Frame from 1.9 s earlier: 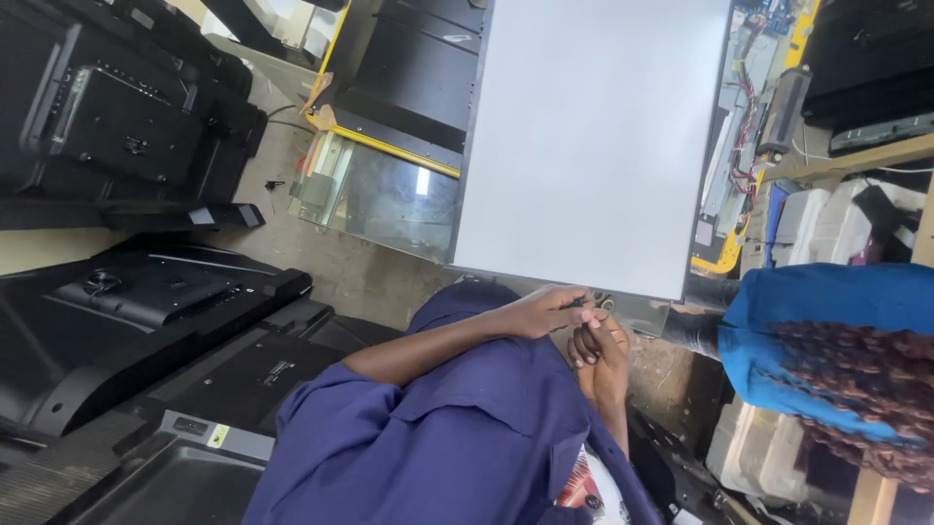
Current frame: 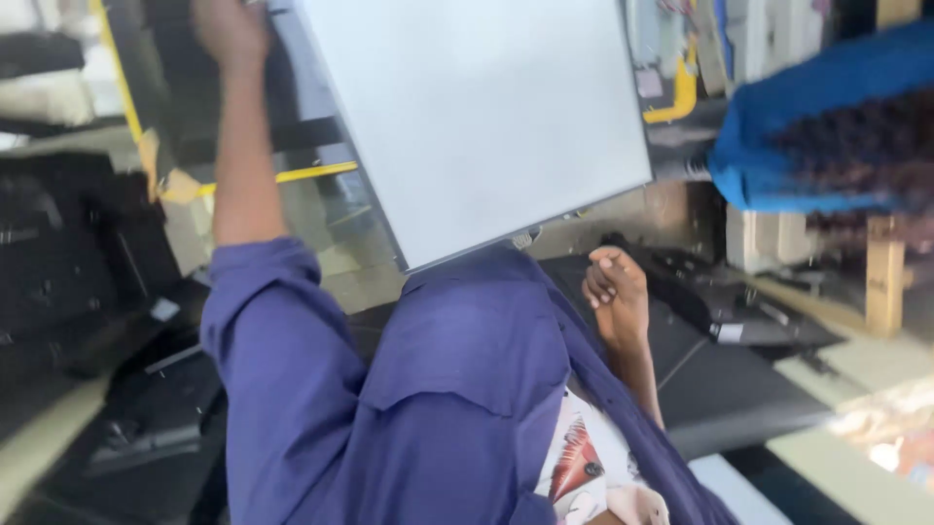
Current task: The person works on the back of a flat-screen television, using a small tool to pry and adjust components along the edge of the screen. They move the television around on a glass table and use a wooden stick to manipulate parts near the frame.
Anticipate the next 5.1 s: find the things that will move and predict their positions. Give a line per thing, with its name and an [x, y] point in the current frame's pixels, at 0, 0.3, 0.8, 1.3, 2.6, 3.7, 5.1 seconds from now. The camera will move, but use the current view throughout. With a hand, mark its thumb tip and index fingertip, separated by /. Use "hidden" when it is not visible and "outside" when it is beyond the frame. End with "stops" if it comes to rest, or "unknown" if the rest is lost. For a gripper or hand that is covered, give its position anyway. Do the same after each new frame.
white TV screen panel with black frame: [474, 95] [474, 95] [448, 93] [474, 118] [491, 81] [482, 61] [480, 60]
small thin metal pry tool: [610, 261] [668, 254] hidden hidden [658, 198] [647, 183] [648, 177]
left hand: outside outside/[223, 22] [233, 17]/[213, 28] [223, 25]/[234, 45] [672, 138]/[670, 145] [655, 156]/[646, 151] [648, 159]/[643, 149]
right hand: [602, 262]/[594, 260] [659, 251]/[657, 244] [609, 205]/[627, 197] [610, 206]/[632, 172] [667, 199]/[657, 203] [659, 195]/[655, 187] [659, 185]/[655, 180]

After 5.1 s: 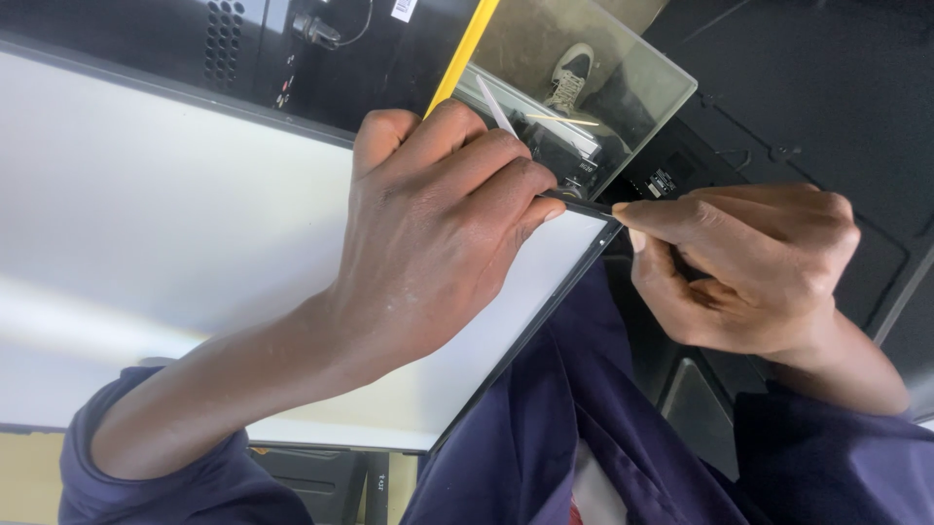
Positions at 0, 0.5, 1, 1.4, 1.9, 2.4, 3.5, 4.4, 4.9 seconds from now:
white TV screen panel with black frame: [204, 248] [203, 249] [207, 245] [197, 251] [205, 256] [201, 260] [202, 271] stops
small thin metal pry tool: [609, 213] [607, 214] [602, 214] [600, 217] [598, 215] [601, 221] [596, 221] stops
left hand: [570, 188]/[534, 194] [575, 178]/[538, 197] [572, 176]/[535, 197] [565, 186]/[537, 199] [556, 168]/[520, 213] [555, 177]/[518, 219] [555, 177]/[517, 222] [557, 187]/[524, 219] [553, 177]/[518, 229]
right hand: [653, 202]/[628, 213] [644, 200]/[621, 220] [627, 201]/[616, 222] [636, 203]/[614, 206] [628, 200]/[616, 234] [631, 208]/[611, 227] [615, 196]/[623, 237] [627, 209]/[609, 227] [630, 206]/[620, 238]

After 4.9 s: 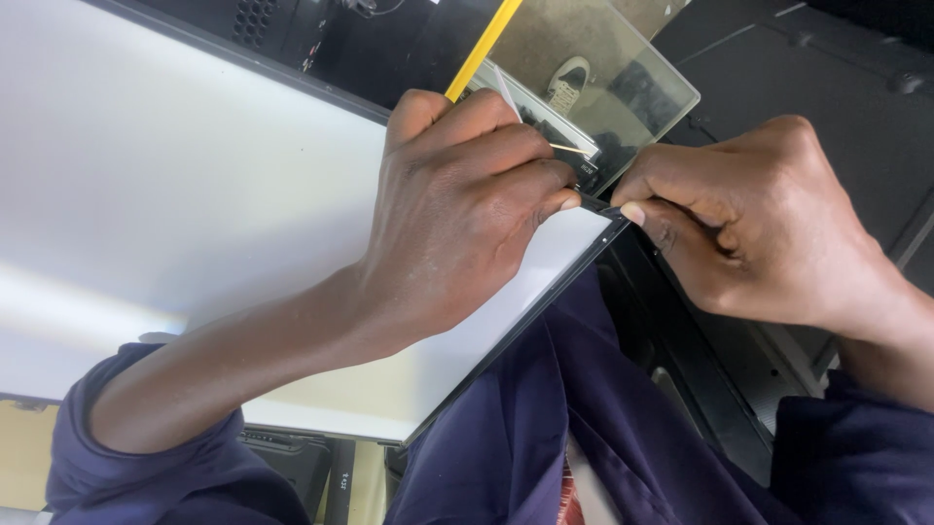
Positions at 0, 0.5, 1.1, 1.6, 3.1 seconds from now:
white TV screen panel with black frame: [212, 222] [214, 219] [218, 216] [222, 212] [246, 205]
small thin metal pry tool: [609, 211] [608, 212] [607, 215] [618, 213] [615, 261]
left hand: [576, 156]/[537, 205] [580, 164]/[538, 205] [585, 168]/[535, 209] [567, 162]/[583, 210] [638, 211]/[605, 210]
right hand: [646, 193]/[634, 223] [624, 188]/[629, 221] [636, 206]/[622, 213] [636, 201]/[629, 211] [622, 266]/[605, 264]

